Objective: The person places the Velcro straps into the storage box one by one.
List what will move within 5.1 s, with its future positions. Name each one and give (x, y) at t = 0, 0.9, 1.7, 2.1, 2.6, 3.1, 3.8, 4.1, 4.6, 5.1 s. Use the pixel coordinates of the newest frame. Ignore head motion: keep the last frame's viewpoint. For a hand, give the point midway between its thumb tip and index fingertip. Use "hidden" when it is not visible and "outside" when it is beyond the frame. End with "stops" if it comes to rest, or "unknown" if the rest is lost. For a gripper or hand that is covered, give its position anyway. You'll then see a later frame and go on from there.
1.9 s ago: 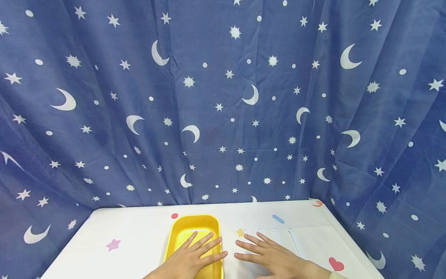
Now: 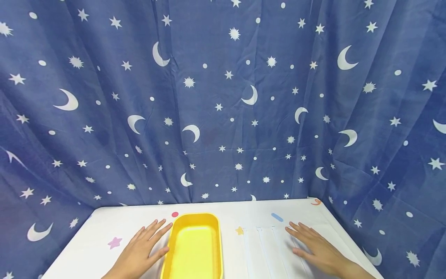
left hand: (170, 235) (170, 239) (169, 242) stops
right hand: (288, 238) (291, 239) (292, 240) (292, 239) (293, 240) (294, 242) stops

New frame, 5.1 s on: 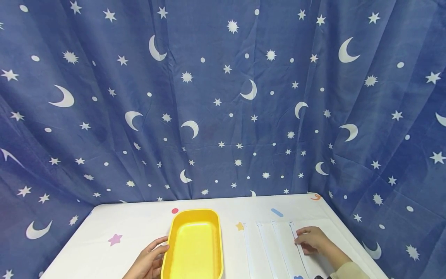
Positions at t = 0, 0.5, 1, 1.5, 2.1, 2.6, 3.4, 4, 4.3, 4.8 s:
white Velcro strap: (299, 248) (298, 248) (290, 249) (290, 249) (292, 248) (292, 248) (290, 248) (283, 244) (279, 243) (274, 241)
right hand: (295, 239) (292, 238) (289, 238) (289, 240) (290, 241) (290, 238) (286, 232) (277, 231) (273, 230) (268, 227)

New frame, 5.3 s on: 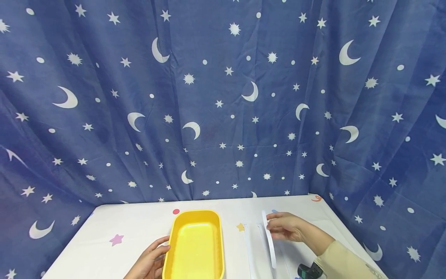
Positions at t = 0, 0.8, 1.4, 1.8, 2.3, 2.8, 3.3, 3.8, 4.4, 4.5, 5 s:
white Velcro strap: (270, 239) (257, 231) (246, 229) (239, 229) (231, 232) (219, 234) (214, 239) (208, 243) (198, 250) (197, 251) (191, 252)
right hand: (265, 224) (253, 217) (242, 214) (235, 214) (227, 217) (217, 219) (210, 224) (206, 228) (197, 237) (196, 237) (190, 240)

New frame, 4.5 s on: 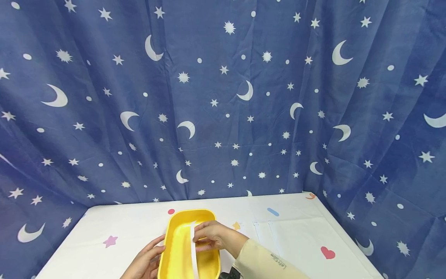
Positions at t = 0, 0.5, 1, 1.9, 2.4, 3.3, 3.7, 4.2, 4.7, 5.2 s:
white Velcro strap: (193, 251) (187, 252) (178, 256) (174, 256) (173, 256) (175, 256) stops
right hand: (192, 237) (186, 240) (179, 246) (175, 245) (176, 247) (177, 252) (180, 247) (198, 223) (239, 214) (269, 222)

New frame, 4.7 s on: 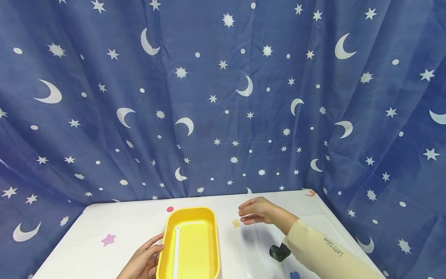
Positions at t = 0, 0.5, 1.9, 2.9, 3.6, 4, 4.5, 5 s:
right hand: (238, 212) (269, 220) (277, 234) (279, 236) (279, 237) (279, 236) (278, 235) (275, 234)

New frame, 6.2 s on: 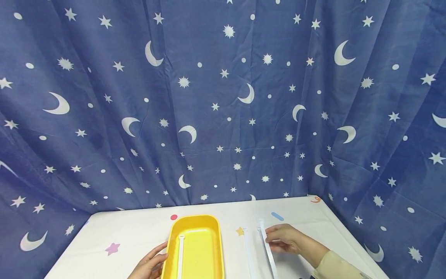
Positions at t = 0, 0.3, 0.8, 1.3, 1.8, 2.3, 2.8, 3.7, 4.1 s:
white Velcro strap: (268, 250) (264, 249) (258, 248) (248, 245) (235, 244) (224, 244) (218, 246) (203, 249) (199, 251)
right hand: (265, 239) (260, 238) (254, 236) (245, 233) (232, 230) (220, 230) (216, 234) (203, 235) (199, 239)

